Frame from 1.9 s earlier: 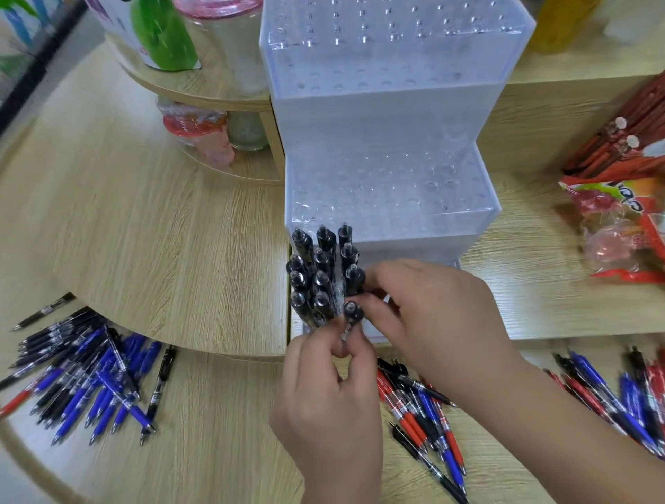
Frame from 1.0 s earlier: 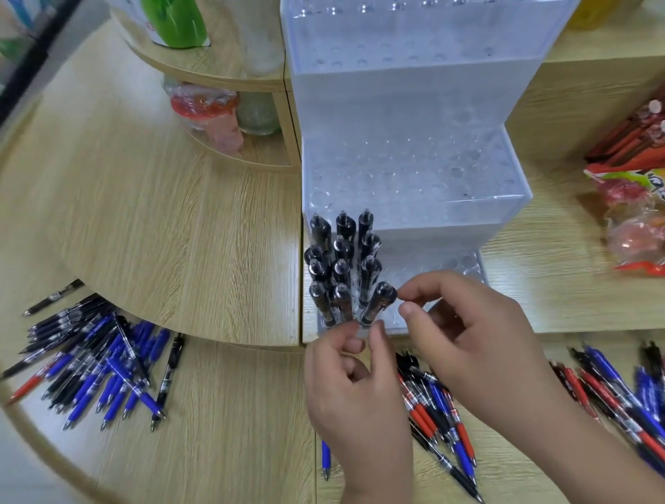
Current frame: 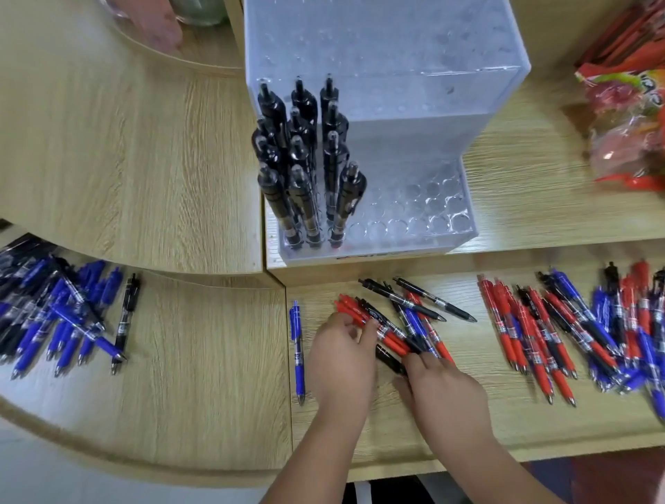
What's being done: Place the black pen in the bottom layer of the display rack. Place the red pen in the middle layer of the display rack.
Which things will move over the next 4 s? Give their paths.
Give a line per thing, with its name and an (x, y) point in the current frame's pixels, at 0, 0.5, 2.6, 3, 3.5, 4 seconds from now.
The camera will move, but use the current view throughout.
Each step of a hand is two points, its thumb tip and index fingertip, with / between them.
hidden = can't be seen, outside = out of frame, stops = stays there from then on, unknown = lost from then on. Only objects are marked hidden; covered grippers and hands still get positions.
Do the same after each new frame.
red pen: (364, 323) (357, 310) outside outside outside outside
black pen: (391, 360) (430, 403) hidden (350, 141) stops
left hand: (374, 314)/(360, 319) (358, 317)/(354, 324) outside outside (262, 39)/(255, 29) (257, 29)/(254, 30)
right hand: (406, 403)/(419, 391) (412, 391)/(425, 396) (377, 102)/(350, 44) outside outside outside

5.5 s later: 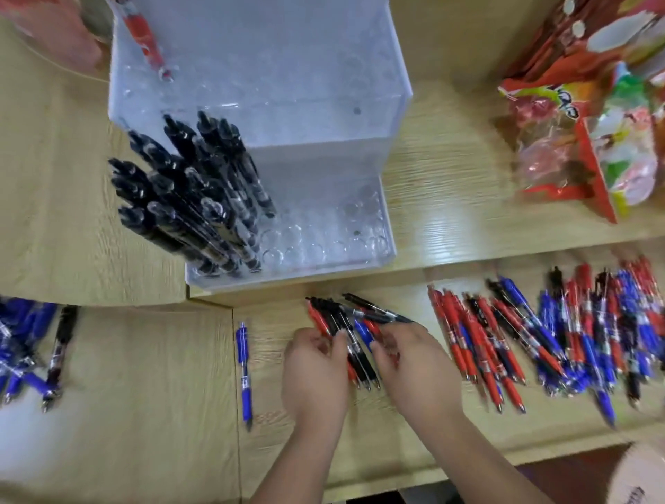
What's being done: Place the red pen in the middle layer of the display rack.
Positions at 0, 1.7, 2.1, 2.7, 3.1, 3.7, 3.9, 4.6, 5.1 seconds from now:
red pen: (328, 335) (95, 192) (39, 102) hidden outside outside outside outside outside
black pen: (355, 348) (272, 171) (271, 190) (258, 183) (247, 178) stops
black pen: hidden (299, 308) (299, 308) (299, 308) (299, 308) (299, 308) (299, 308) (299, 308) (338, 346)
black pen: hidden hidden hidden hidden hidden hidden hidden (274, 294) (354, 305)
left hand: (340, 327)/(324, 334) (139, 218)/(119, 190) unknown
right hand: (374, 343)/(378, 334) (258, 198)/(250, 187) (263, 214)/(278, 207) outside outside (86, 1)/(108, 6) outside/(115, 5) (371, 171)/(365, 172) (379, 323)/(374, 303)

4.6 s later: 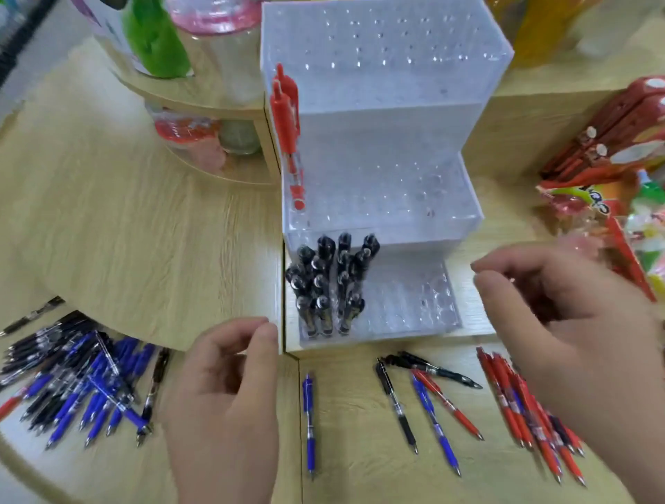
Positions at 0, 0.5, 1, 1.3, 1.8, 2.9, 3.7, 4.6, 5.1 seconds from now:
black pen: (397, 406) (401, 402) (390, 384) (396, 326) (380, 321) (359, 329) (375, 302) (366, 312) (366, 312)
black pen: (410, 365) (411, 364) (460, 381) (459, 279) (394, 256) (366, 285) stops
blue pen: (310, 424) (310, 424) (310, 424) (310, 424) (310, 424) (310, 424) (310, 424) (310, 424) (308, 409)
blue pen: (435, 424) (435, 424) (435, 424) (435, 424) (435, 424) (435, 424) (435, 424) (435, 424) (412, 405)
left hand: (279, 325)/(273, 325) (397, 381)/(383, 393) (400, 399)/(391, 386) (383, 331)/(390, 326) (381, 325)/(383, 311) (366, 334)/(359, 328) (350, 343)/(342, 329) (324, 366)/(321, 349) (322, 412)/(308, 410)
right hand: (477, 288)/(473, 288) (433, 382)/(428, 362) (468, 426)/(469, 411) (429, 316)/(436, 305) (383, 282)/(380, 271) (370, 315)/(371, 311) (363, 313)/(377, 315) (432, 355)/(433, 337) (416, 431)/(431, 424)

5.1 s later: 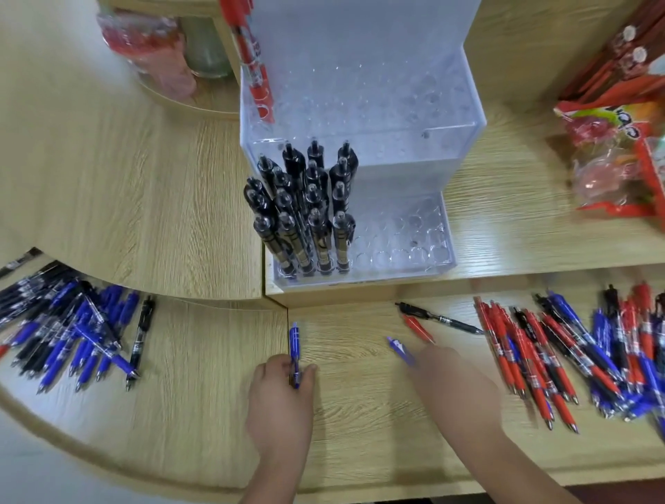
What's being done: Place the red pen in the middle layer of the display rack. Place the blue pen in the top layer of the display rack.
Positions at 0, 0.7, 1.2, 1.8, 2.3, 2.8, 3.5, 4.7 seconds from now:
blue pen: (295, 355) (139, 248) hidden hidden hidden hidden outside hidden
blue pen: (403, 353) (533, 231) hidden outside outside outside outside hidden
red pen: (419, 329) (419, 329) (419, 329) (419, 329) (419, 329) (419, 329) (419, 329) (448, 344)
left hand: (310, 359)/(296, 358) (203, 281)/(202, 260) unknown
right hand: (406, 378)/(422, 372) (496, 288)/(504, 259) unknown

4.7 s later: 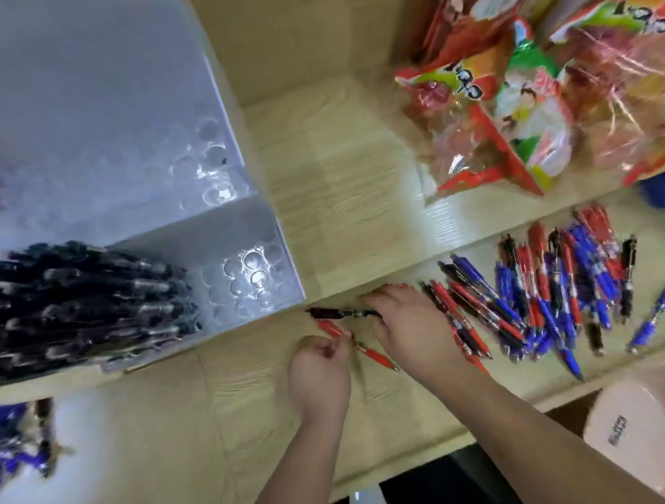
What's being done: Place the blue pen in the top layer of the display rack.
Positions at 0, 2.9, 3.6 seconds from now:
red pen: (357, 345) outside outside
left hand: (341, 331)/(337, 353) outside outside
right hand: (376, 322)/(363, 308) outside outside

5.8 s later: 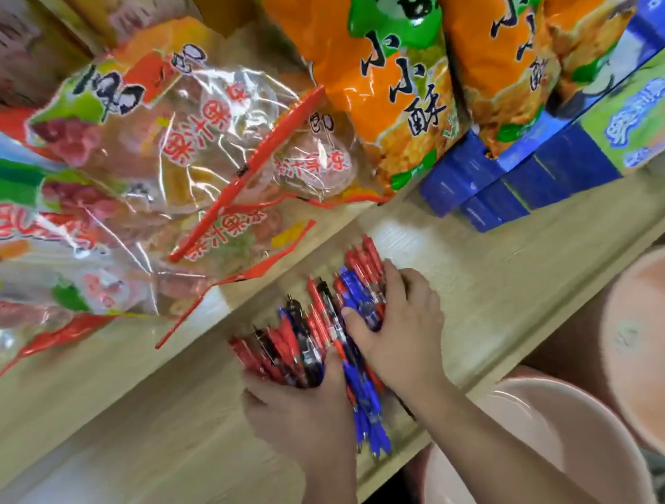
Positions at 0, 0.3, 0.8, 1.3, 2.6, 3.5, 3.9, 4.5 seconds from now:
bunch of red, blue and black pens: (327, 333) (323, 324) (341, 325) (358, 320) outside outside outside outside
blue pen: hidden hidden (395, 432) (404, 449) (371, 404) stops
left hand: (333, 346)/(258, 361) (326, 329)/(277, 325) (348, 312)/(353, 313) (365, 301)/(367, 296) outside outside outside outside
right hand: (346, 307)/(387, 263) (346, 305)/(379, 270) (355, 294)/(357, 276) (368, 282)/(361, 279) outside outside outside outside

